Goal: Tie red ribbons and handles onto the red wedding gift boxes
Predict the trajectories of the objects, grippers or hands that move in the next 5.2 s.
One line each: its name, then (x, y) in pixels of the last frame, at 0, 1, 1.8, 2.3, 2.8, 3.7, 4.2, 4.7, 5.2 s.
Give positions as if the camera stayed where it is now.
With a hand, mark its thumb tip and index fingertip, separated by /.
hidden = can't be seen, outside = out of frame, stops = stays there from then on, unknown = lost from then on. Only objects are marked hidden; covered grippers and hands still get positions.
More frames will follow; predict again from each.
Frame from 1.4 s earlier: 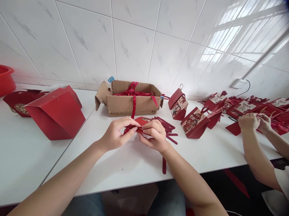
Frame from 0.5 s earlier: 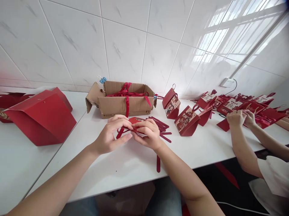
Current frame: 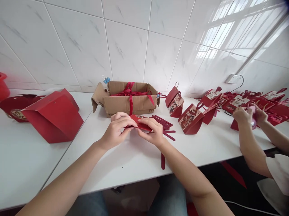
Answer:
red gift box with loop handle: (140, 124) (138, 122) (137, 122) (139, 122) (137, 122) (139, 124) (146, 123) (178, 126) (197, 128)
left hand: (132, 126)/(136, 127) (131, 127)/(136, 129) (134, 129)/(136, 126) (133, 128)/(137, 127) (132, 127)/(135, 129) (133, 125)/(135, 125) (130, 125)/(128, 113) (122, 125)/(118, 115) (123, 127)/(120, 116)
right hand: (137, 129)/(138, 124) (137, 129)/(135, 127) (137, 129)/(133, 128) (138, 129)/(138, 127) (137, 131)/(139, 129) (138, 130)/(139, 125) (153, 118)/(153, 118) unknown

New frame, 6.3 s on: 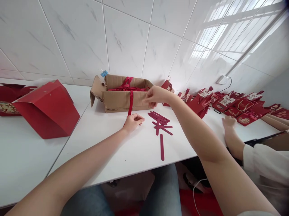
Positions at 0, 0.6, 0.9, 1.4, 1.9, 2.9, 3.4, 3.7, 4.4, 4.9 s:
plain red gift box: (49, 110) (49, 110) (49, 110) (49, 110) (54, 110) (142, 123) (146, 121) (145, 121) (149, 109) (151, 107)
left hand: (147, 119)/(143, 121) (146, 120)/(143, 121) (146, 118)/(143, 121) (84, 103)/(65, 92) (55, 106)/(15, 95) (142, 116)/(133, 102) (144, 109)/(143, 107) (145, 109)/(143, 108) (149, 109)/(146, 101) (148, 113)/(144, 108)
right hand: (144, 104)/(148, 103) (138, 94)/(144, 97) (140, 95)/(145, 101) (161, 110)/(164, 105) (162, 111)/(164, 106) (152, 116)/(158, 102) (155, 110)/(157, 108) (155, 110)/(156, 108) (155, 106)/(153, 102) (160, 105)/(161, 100)

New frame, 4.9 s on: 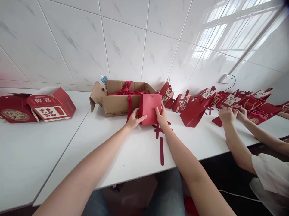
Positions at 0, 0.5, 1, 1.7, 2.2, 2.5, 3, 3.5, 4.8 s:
plain red gift box: (150, 109) (150, 109) (149, 108) (148, 109) (151, 111) (152, 113) (147, 115) (146, 118) (144, 118)
left hand: (147, 115)/(143, 110) (148, 117)/(143, 110) (148, 118)/(143, 110) (148, 118)/(143, 110) (147, 118)/(143, 111) (148, 117)/(145, 110) (146, 106)/(148, 95) (143, 107)/(146, 105) (118, 116)/(123, 110)
right hand: (159, 107)/(160, 102) (159, 113)/(156, 112) (157, 116)/(155, 114) (154, 99)/(153, 89) (164, 103)/(169, 95) (162, 105)/(167, 97) (158, 106)/(161, 96) (155, 107)/(154, 107) (149, 113)/(155, 114)

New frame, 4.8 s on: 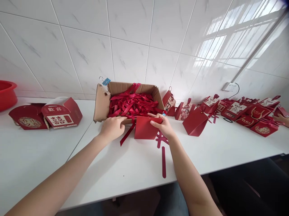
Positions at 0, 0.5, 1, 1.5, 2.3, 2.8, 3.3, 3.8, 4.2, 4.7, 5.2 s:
cardboard box of red ribbons: (131, 104) (134, 105) (133, 105) (132, 104) (135, 106) (126, 105) (125, 105) (125, 106) (134, 103) stops
dark red handle strip: hidden hidden hidden hidden hidden hidden hidden hidden hidden (115, 81) (104, 104)
left hand: (121, 124)/(126, 118) (115, 121)/(116, 112) (115, 121)/(106, 107) (140, 109)/(145, 100) (144, 111)/(140, 110) (150, 98)/(149, 98) (151, 97)/(145, 98) (150, 97)/(148, 97) (148, 84)/(146, 83) (127, 79)/(127, 76) (144, 119)/(144, 119)
right hand: (151, 121)/(157, 123) (151, 131)/(155, 130) (151, 133)/(154, 132) (151, 135)/(153, 132) (152, 134)/(154, 132) (152, 135)/(153, 132) (152, 137)/(153, 132) (153, 135)/(155, 131) (150, 129)/(152, 127) (152, 119)/(157, 122) (155, 118)/(162, 109)

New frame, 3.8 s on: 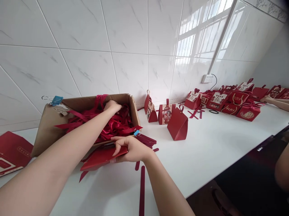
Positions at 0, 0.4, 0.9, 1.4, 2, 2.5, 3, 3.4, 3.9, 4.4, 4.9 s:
plain red gift box: (103, 157) (101, 155) (110, 154) (111, 152) (99, 153) stops
cardboard box of red ribbons: (93, 126) (101, 121) (98, 125) stops
dark red handle strip: hidden hidden (61, 103) outside (71, 197) (69, 184) (79, 181) (78, 184) (77, 190) (77, 196) (76, 189)
left hand: (124, 108)/(121, 109) (115, 95)/(113, 95) (80, 96)/(79, 93) (74, 158)/(75, 158) (74, 195)/(76, 200) (84, 181)/(85, 179) (87, 180)/(84, 181) (82, 184)/(82, 177) (83, 193)/(81, 188) (83, 200)/(82, 196) (83, 185)/(84, 182)
right hand: (108, 170)/(116, 159) (105, 162)/(114, 154) (111, 144)/(123, 143) (116, 141)/(125, 125) (73, 195)/(79, 190) (79, 181)/(88, 179) (89, 174)/(92, 177) (81, 180)/(86, 179) (77, 192)/(83, 191) (80, 199)/(85, 196) (80, 183)/(85, 183)

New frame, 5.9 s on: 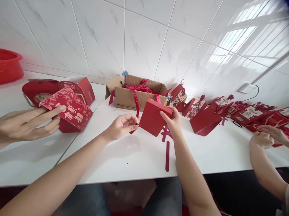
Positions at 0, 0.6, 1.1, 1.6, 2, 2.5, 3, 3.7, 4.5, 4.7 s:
plain red gift box: (155, 118) (146, 126) (143, 128) (142, 130) (142, 129) (142, 130) (144, 129) (142, 127) (141, 126) (142, 129)
dark red handle strip: (134, 130) (123, 125) (122, 125) (122, 126) (122, 125) (123, 125) (124, 126) (126, 128) (134, 121) (136, 120)
left hand: (140, 126)/(136, 126) (135, 123)/(135, 123) (134, 120)/(133, 121) (134, 120)/(134, 122) (134, 120)/(133, 120) (135, 120)/(133, 120) (139, 125)/(141, 128) (140, 125)/(137, 122) (144, 133)/(141, 118) (142, 132)/(139, 117)
right hand: (162, 113)/(165, 108) (154, 118)/(153, 115) (151, 120)/(153, 117) (150, 121)/(154, 115) (151, 119)/(153, 119) (150, 120)/(153, 122) (145, 126)/(147, 124) (144, 130)/(144, 130) (144, 136)/(150, 137) (146, 132)/(150, 134)

